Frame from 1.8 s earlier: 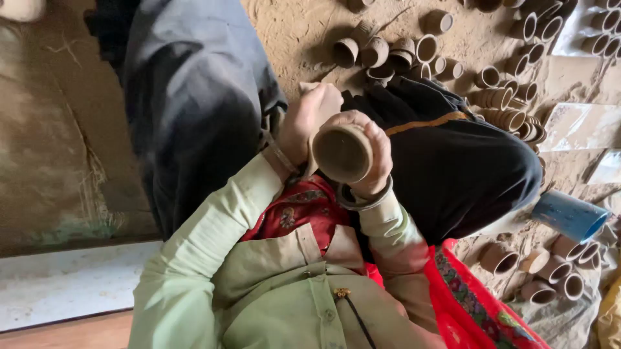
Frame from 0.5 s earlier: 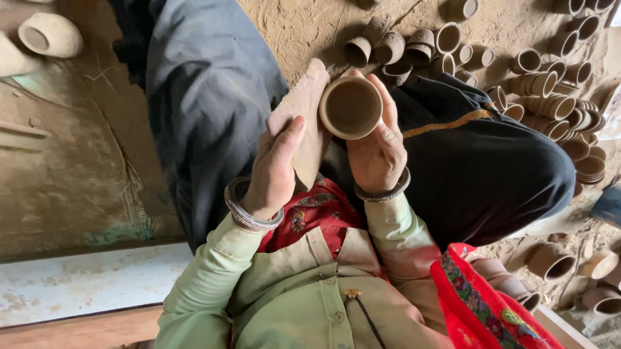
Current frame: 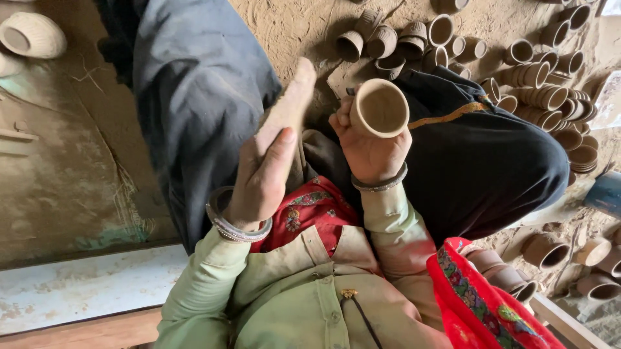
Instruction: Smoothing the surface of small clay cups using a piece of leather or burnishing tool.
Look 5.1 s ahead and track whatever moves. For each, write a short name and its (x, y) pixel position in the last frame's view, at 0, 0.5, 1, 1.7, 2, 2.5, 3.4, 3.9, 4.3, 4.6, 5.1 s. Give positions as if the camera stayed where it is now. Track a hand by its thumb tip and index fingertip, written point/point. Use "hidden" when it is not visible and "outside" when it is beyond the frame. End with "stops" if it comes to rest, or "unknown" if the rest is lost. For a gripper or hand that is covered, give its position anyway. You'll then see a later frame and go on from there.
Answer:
small patterned clay cup: (379, 109) (370, 111) (351, 111) (344, 100) (338, 112) (339, 107) (343, 109) (346, 105) (346, 106) (356, 100) (347, 112)
flat brown leather-like piece: (290, 109) (287, 107) (304, 118) (299, 101) (303, 92) (302, 96) (333, 57) (310, 75) (324, 72) (343, 88) (326, 71)
left hand: (293, 129)/(308, 84) (294, 126)/(295, 81) (307, 129)/(318, 86) (303, 115)/(311, 75) (304, 105)/(318, 66) (290, 108)/(302, 94) (343, 70)/(341, 28) (307, 64)/(327, 37) (321, 87)/(337, 49) (355, 111)/(349, 60) (337, 83)/(334, 38)
right hand: (395, 108)/(359, 94) (414, 99)/(352, 74) (391, 97)/(353, 87) (378, 94)/(348, 83) (352, 124)/(336, 92) (349, 130)/(342, 115) (336, 133)/(336, 122) (348, 137)/(355, 124) (342, 136)/(348, 120) (345, 128)/(342, 125) (341, 133)/(339, 123)

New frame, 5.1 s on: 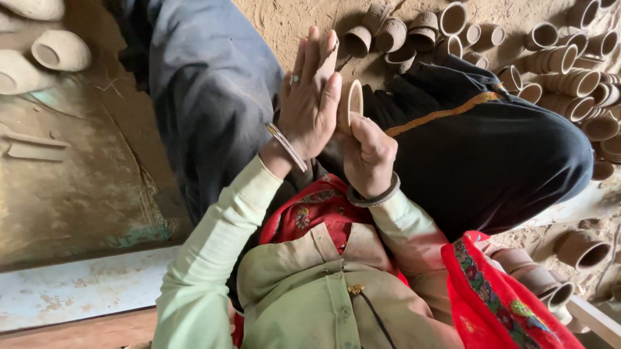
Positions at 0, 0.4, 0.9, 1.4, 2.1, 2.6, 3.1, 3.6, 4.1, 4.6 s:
small patterned clay cup: (349, 107) (353, 107) (346, 106) (337, 115) (343, 107) (348, 101) (353, 103) (357, 105) (342, 107) (344, 107)
flat brown leather-like piece: (326, 66) (327, 70) (290, 69) (312, 56) (328, 95) (327, 65) (320, 98) (340, 69) (297, 53) (319, 63)
left hand: (337, 77)/(332, 32) (343, 82)/(325, 34) (277, 57)/(291, 33) (310, 69)/(323, 32) (382, 119)/(386, 74) (312, 61)/(330, 29) (375, 113)/(362, 51) (358, 100)/(357, 46) (301, 55)/(295, 16) (318, 74)/(332, 40)
right hand: (345, 129)/(341, 118) (345, 130)/(339, 120) (352, 138)/(354, 124) (351, 142)/(345, 118) (351, 120)/(346, 113) (353, 125)/(352, 95) (349, 127)/(352, 109) (348, 129)/(349, 110) (363, 126)/(355, 107) (355, 132)/(348, 105)

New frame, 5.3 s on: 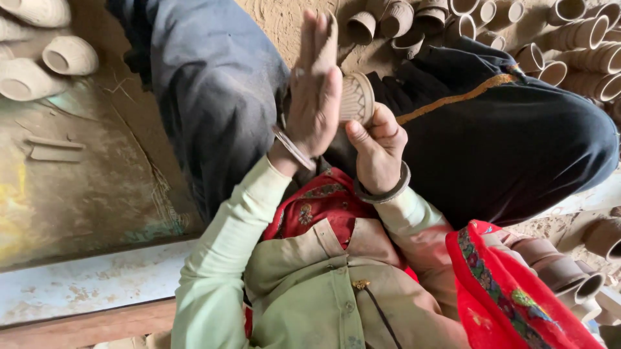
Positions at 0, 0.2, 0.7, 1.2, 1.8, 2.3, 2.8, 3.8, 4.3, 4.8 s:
small patterned clay cup: (355, 99) (375, 87) (360, 91) (349, 98) (351, 101) (345, 115) (341, 128) hidden hidden (340, 133)
flat brown leather-like piece: (327, 56) (335, 106) (329, 42) (308, 75) (331, 82) (327, 99) (335, 77) (318, 94) (330, 77) (325, 74)
left hand: (341, 86)/(328, 32) (365, 120)/(346, 66) (339, 67)/(327, 15) (294, 84)/(309, 44) (330, 101)/(347, 62) (370, 116)/(362, 54) (349, 93)/(353, 45) (356, 112)/(361, 58) (354, 107)/(361, 59) (304, 72)/(332, 48)
right hand: (351, 123)/(352, 108) (370, 107)/(368, 93) (365, 115)/(363, 102) (360, 130)/(353, 81) (340, 129)/(350, 96) (352, 140)/(347, 133) (330, 147)/(324, 127) (339, 138)/(342, 147) (330, 150)/(326, 133) (359, 158)/(350, 131)

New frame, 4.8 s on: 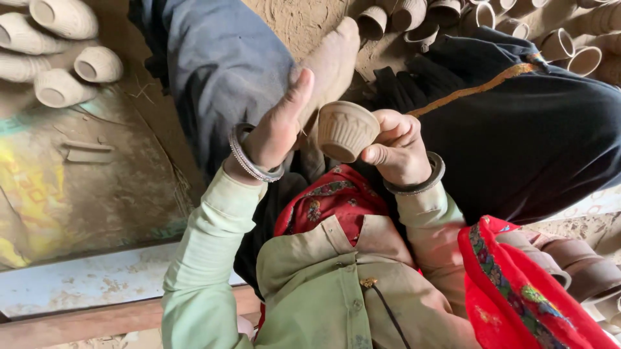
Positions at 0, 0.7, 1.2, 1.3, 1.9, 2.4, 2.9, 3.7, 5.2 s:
small patterned clay cup: (346, 131) (345, 115) (346, 112) (347, 112) (348, 109) (340, 117) (348, 97) (380, 97) (350, 132)
flat brown leather-like piece: (328, 73) (339, 71) (333, 107) (334, 101) (330, 87) (321, 67) (315, 91) (324, 114) (297, 103)
left hand: (305, 72)/(336, 44) (324, 73)/(351, 55) (372, 128)/(374, 78) (372, 134)/(383, 90) (320, 85)/(345, 73) (329, 78)/(330, 44) (296, 72)/(336, 64) (304, 129)/(320, 102) (248, 104)/(237, 88)
right hand: (366, 156)/(357, 128) (350, 143)/(349, 112) (347, 138)/(346, 123) (349, 132)/(353, 129) (340, 141)/(344, 108) (338, 143)/(342, 106) (358, 124)/(360, 84) (414, 92)/(381, 71) (378, 103)/(328, 105)

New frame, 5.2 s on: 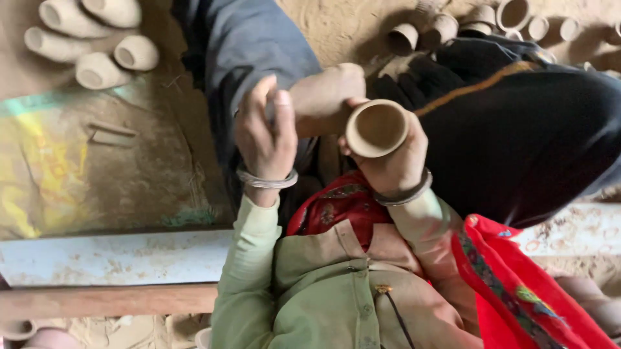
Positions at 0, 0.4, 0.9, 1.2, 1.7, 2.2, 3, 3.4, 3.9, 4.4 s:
small patterned clay cup: (376, 129) (371, 119) (141, 62) (82, 59) (88, 66) stops
flat brown leather-like piece: (325, 99) (372, 84) (372, 84) (372, 84) (363, 80) (348, 101) (311, 91) (314, 78) (339, 47) (336, 64)
small patterned clay cup: (403, 38) (403, 38) (403, 38) (403, 38) (403, 38) (403, 38) (403, 38) (401, 27) (409, 59) (425, 66)
left hand: (281, 93)/(272, 78) (373, 142)/(350, 87) (157, 73)/(122, 52) (128, 57)/(100, 31) (150, 44)/(112, 14) (321, 104)/(351, 94) (302, 80)/(312, 71) (309, 70)/(314, 54) (345, 62)/(336, 31) (347, 78)/(337, 43)
right hand: (405, 105)/(356, 103) (403, 103)/(368, 94) (435, 91)/(398, 84) (432, 97)/(403, 87) (418, 102)/(391, 94) (366, 100)/(353, 99) (404, 54)/(395, 50) (406, 45)/(396, 48) (416, 45)/(401, 43) (423, 45)/(398, 48)

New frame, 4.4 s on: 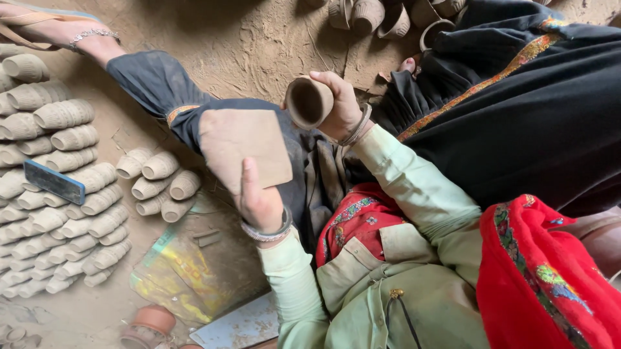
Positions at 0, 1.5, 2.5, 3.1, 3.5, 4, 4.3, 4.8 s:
flat brown leather-like piece: (246, 147) (304, 125) (325, 158) (317, 163) (297, 129) (317, 155) (305, 130) (295, 116)
left hand: (252, 159)/(237, 132) (338, 142)/(306, 93) (350, 181)/(372, 159) (356, 162)/(355, 131) (299, 114)/(299, 86) (332, 161)/(349, 129) (303, 108)/(310, 88) (300, 116)/(303, 91)
right hand: (315, 70)/(296, 89) (313, 119)/(313, 125) (323, 149)/(318, 138) (314, 142)/(307, 141) (313, 145)/(313, 146) (309, 142)/(307, 144) (307, 149)/(307, 143) (315, 146)/(314, 145)

